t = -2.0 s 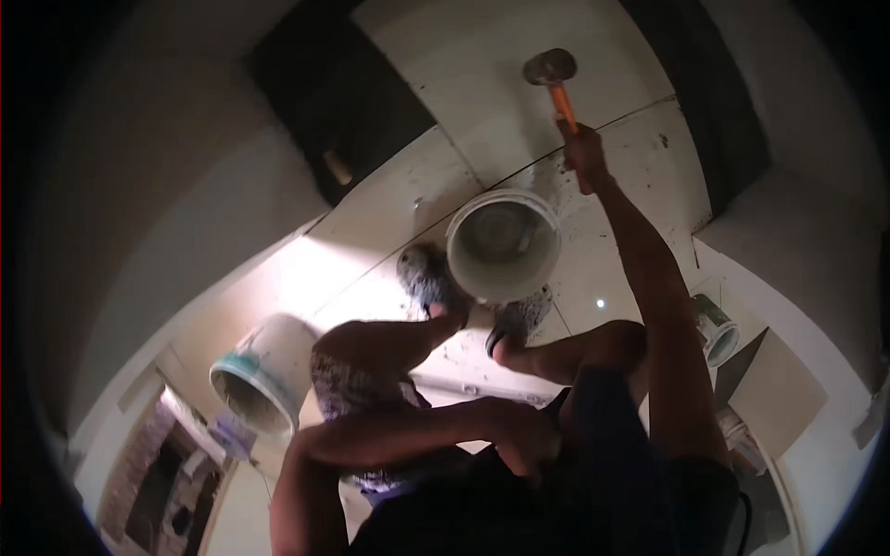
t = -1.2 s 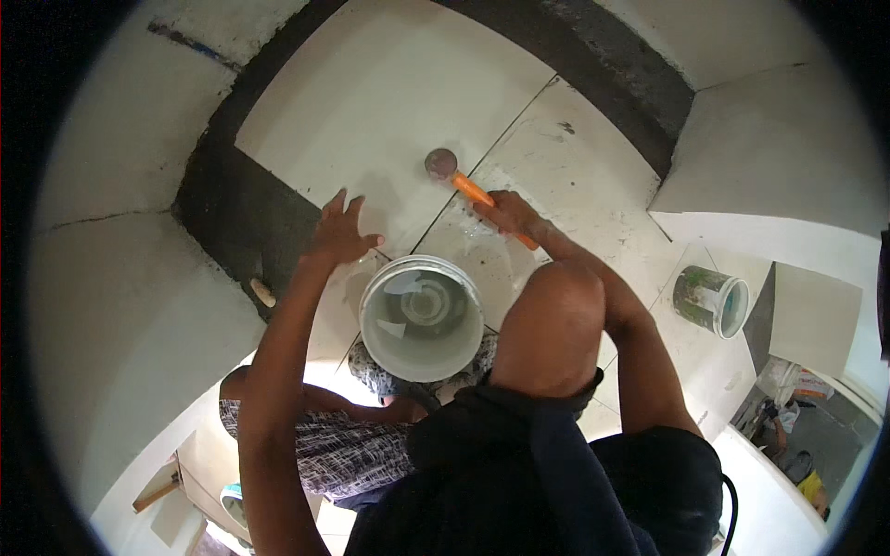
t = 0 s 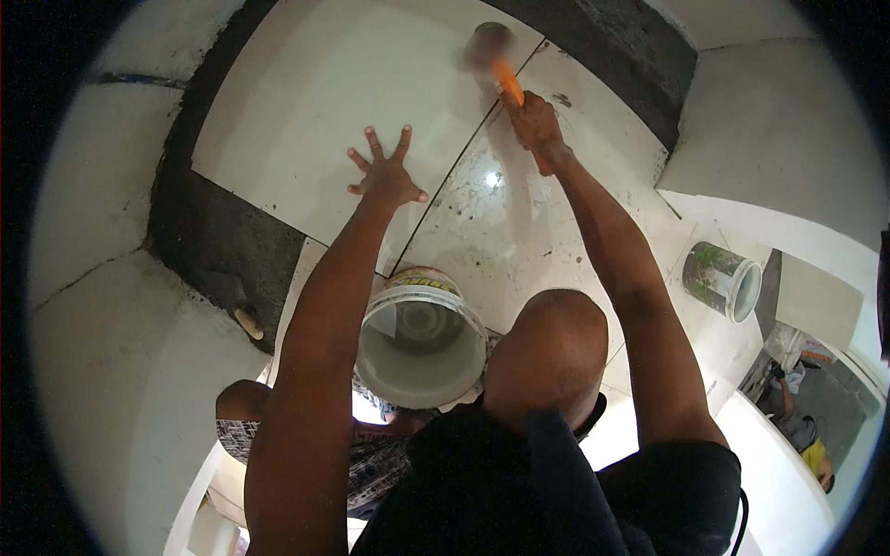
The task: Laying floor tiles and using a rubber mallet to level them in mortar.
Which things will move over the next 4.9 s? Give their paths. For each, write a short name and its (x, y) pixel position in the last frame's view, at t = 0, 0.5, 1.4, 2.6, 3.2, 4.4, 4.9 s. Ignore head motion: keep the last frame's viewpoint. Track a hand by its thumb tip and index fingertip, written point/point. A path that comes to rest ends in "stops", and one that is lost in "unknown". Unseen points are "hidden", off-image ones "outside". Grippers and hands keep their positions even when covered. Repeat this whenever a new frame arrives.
rubber mallet with orange handle: (502, 69) (496, 62) (454, 195) (322, 100) (296, 63) outside (478, 37)
left hand: (426, 198)/(408, 129) (422, 203)/(410, 131) (368, 228)/(349, 147) (346, 178)/(294, 124) (337, 177)/(290, 125) (334, 179)/(284, 127) (328, 178)/(283, 125)
right hand: (499, 91)/(515, 115) (492, 86)/(506, 111) (461, 216)/(484, 213) (338, 128)/(374, 135) (316, 85)/(346, 84) (409, 29)/(435, 40) (481, 77)/(503, 87)

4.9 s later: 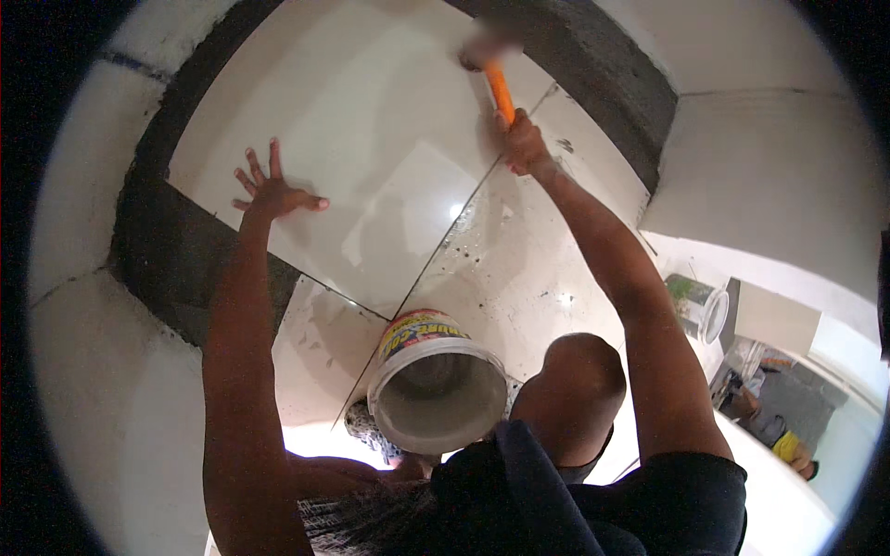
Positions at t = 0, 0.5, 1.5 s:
rubber mallet with orange handle: (494, 72) (545, 70) (585, 56)
left hand: (320, 206)/(272, 141) (402, 217)/(352, 143) (401, 224)/(357, 143)
right hand: (493, 115)/(508, 126) (559, 95)/(563, 116) (592, 68)/(598, 81)

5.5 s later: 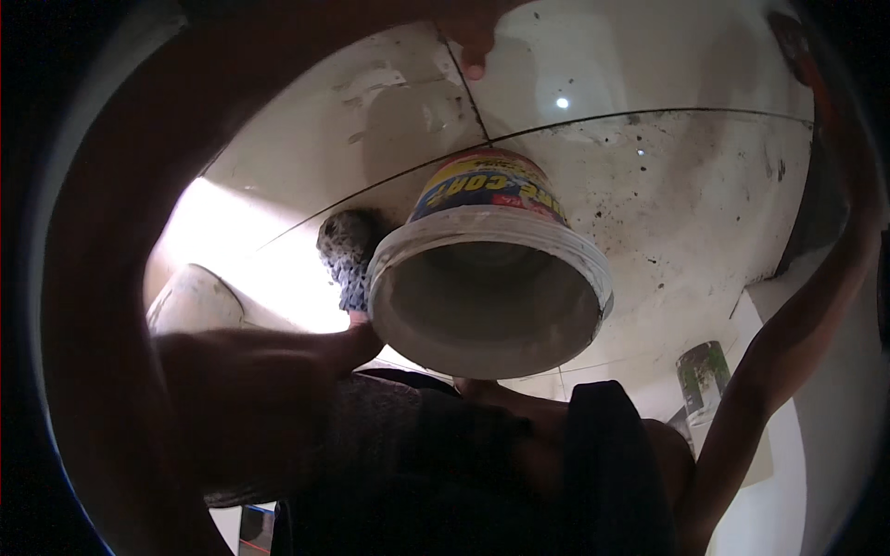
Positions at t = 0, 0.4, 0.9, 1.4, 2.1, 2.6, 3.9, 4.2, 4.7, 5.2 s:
rubber mallet with orange handle: hidden (799, 129) (609, 124) (605, 138) (601, 137) (606, 135) (651, 97) (650, 99) (633, 59) (617, 22)
left hand: (463, 72)/outside (472, 72)/outside (473, 67)/outside (475, 64)/outside (473, 68)/outside (470, 70)/outside (509, 137)/(569, 47) (501, 123)/(556, 10) (504, 136)/(554, 6) (499, 133)/(543, 5)

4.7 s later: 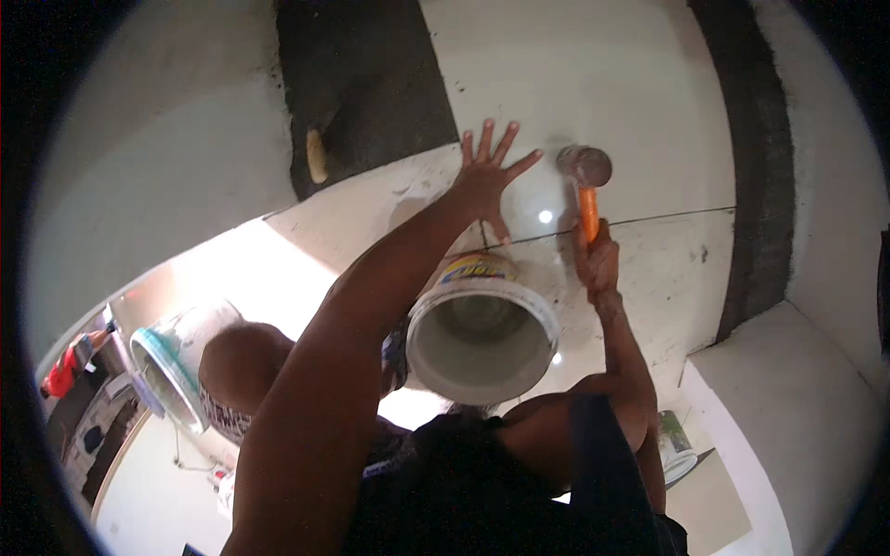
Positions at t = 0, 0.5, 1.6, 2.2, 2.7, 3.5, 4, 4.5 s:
rubber mallet with orange handle: (587, 189) (578, 164) (691, 210) (770, 222) (758, 218) (758, 214) (759, 218) (708, 192)
left hand: (495, 244)/(538, 153) (492, 242)/(532, 151) (490, 237)/(521, 143) (481, 233)/(523, 143) unknown
right hand: (575, 225)/(588, 228) (571, 198)/(585, 199) (688, 233)/(683, 236) (762, 224)/(759, 224) (760, 228)/(756, 232) (759, 222)/(755, 231) (765, 217)/(763, 222) (711, 231)/(716, 224)

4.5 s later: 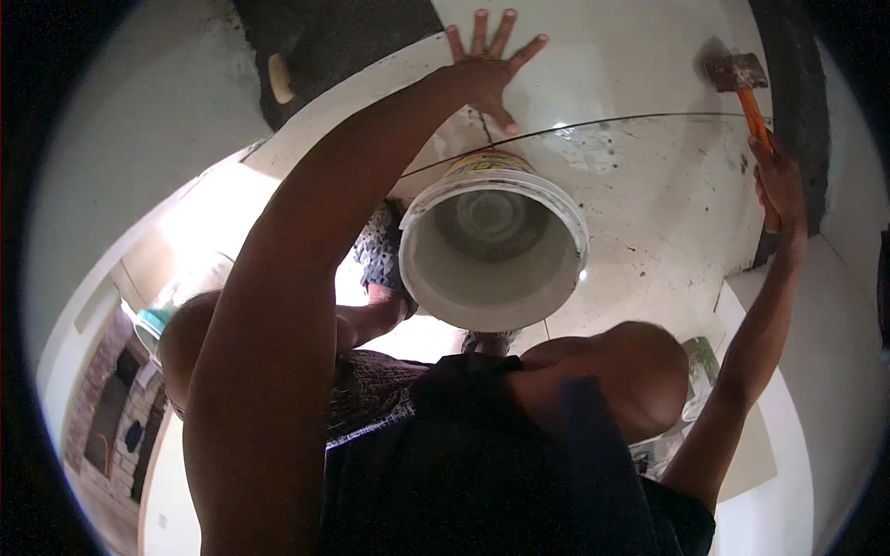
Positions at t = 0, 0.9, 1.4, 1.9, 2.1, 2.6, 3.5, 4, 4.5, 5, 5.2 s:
rubber mallet with orange handle: (745, 95) (731, 80) (731, 75) (716, 74) (717, 76) (734, 94) (756, 105) (772, 110) hidden hidden hidden
left hand: (504, 122)/(543, 41) (552, 83)/(532, 15) (610, 76)/(606, 27) (592, 68)/(592, 20) (591, 67)/(590, 18) (574, 90)/(614, 34) (551, 110)/(634, 56) (590, 150)/(652, 71) (596, 134)/(654, 74) (599, 148)/(659, 76) (603, 131)/(660, 77)
right hand: (752, 138)/(756, 133) (766, 119)/(760, 108) (764, 117)/(760, 110) (693, 124)/(703, 109) (693, 125)/(702, 111) (750, 135)/(748, 128) (782, 141)/(784, 139) (828, 150)/(822, 131) unknown

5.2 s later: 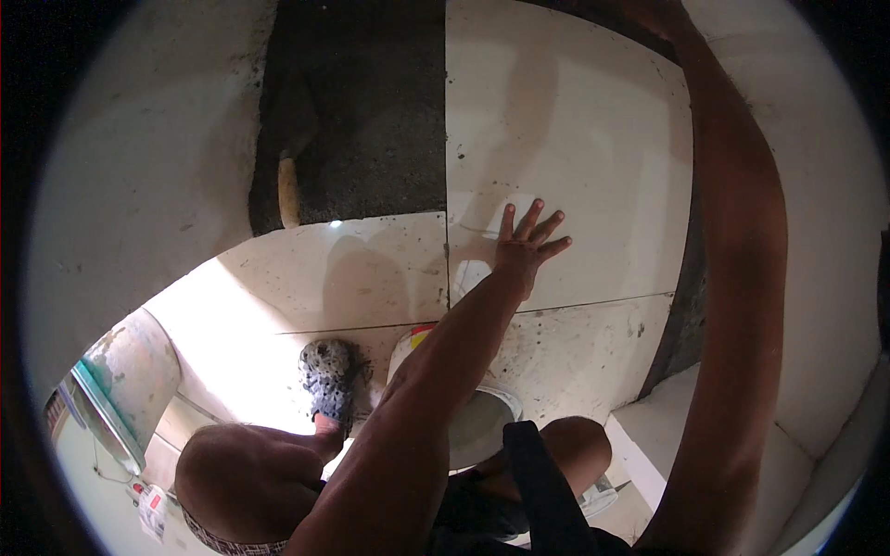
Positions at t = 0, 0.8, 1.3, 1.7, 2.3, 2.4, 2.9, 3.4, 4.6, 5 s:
rubber mallet with orange handle: (609, 11) (630, 26) (689, 232) (619, 400) (627, 467) (647, 488) (596, 493) (598, 492) (582, 213) (579, 203)
left hand: (514, 282)/(567, 242) (514, 282)/(564, 244) (513, 294)/(570, 248) (505, 314)/(574, 247) (453, 249)/(509, 184) (450, 246)/(506, 182) (437, 220)/(516, 197) (441, 225)/(531, 205) (493, 271)/(525, 248) (492, 265)/(524, 232)
right hand: (633, 2)/outside (624, 13)/(633, 12) (643, 242)/(652, 239) (579, 400)/(588, 404) (602, 444)/(603, 453) (621, 454)/(622, 465) (563, 469)/(562, 483) (562, 477)/(562, 486) (560, 227)/(559, 240) (554, 223)/(557, 235)

